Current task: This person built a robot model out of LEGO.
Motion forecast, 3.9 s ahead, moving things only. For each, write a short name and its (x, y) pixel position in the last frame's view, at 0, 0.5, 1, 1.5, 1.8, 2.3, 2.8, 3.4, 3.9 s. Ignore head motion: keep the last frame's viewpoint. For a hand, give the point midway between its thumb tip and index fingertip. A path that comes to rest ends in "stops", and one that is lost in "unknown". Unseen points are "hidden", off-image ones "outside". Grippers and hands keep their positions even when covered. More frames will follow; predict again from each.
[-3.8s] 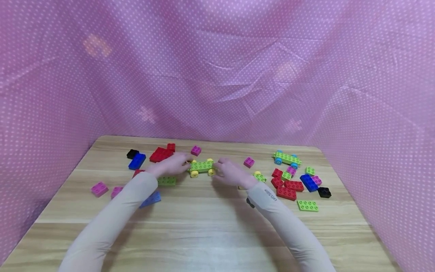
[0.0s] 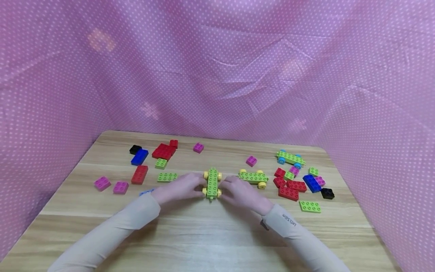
small pink square brick: (198, 147) (198, 147) (198, 147) (199, 149) (200, 149) (200, 150) (200, 151) (202, 154) (205, 159)
left hand: (204, 192) (200, 170) (198, 152) (194, 151) (195, 150) (196, 151) (197, 150) (200, 153) (202, 159)

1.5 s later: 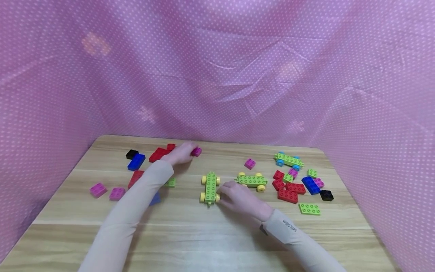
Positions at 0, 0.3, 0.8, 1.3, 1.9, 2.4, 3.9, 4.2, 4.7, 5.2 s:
small pink square brick: (197, 152) (197, 153) (198, 154) (198, 154) (200, 157) (203, 162) (211, 178) stops
left hand: (192, 154) (193, 153) (194, 155) (195, 154) (198, 157) (200, 163) (208, 179) stops

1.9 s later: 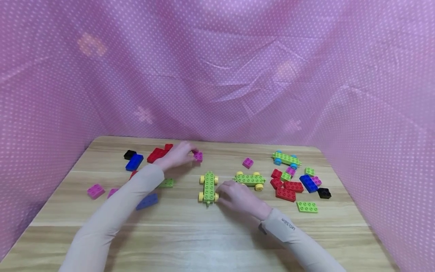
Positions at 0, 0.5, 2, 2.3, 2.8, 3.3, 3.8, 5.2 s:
small pink square brick: (198, 157) (201, 162) (209, 178) stops
left hand: (196, 157) (198, 162) (206, 178) stops

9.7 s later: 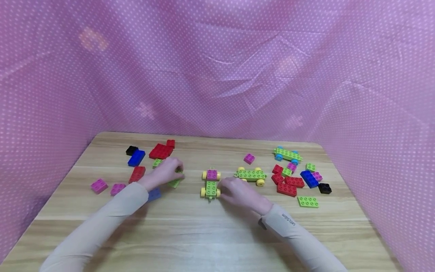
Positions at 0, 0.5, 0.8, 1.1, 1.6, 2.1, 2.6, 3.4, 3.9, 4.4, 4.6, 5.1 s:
lime green 2x4 plate: (176, 181) (177, 181) (178, 181) (177, 179) (178, 179) (182, 178) (192, 173) (209, 173) (212, 174) stops
left hand: (181, 175) (180, 174) (181, 174) (179, 178) (177, 181) (181, 178) (191, 173) (206, 174) (209, 174) stops

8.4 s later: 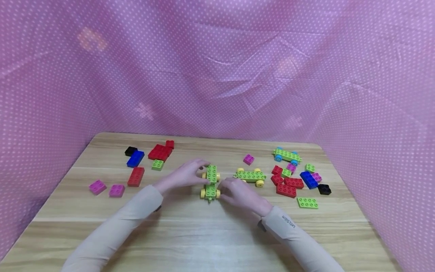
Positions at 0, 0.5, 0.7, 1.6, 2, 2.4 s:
left hand: (208, 172) (208, 173) (208, 173) (208, 170) (205, 166) (187, 137)

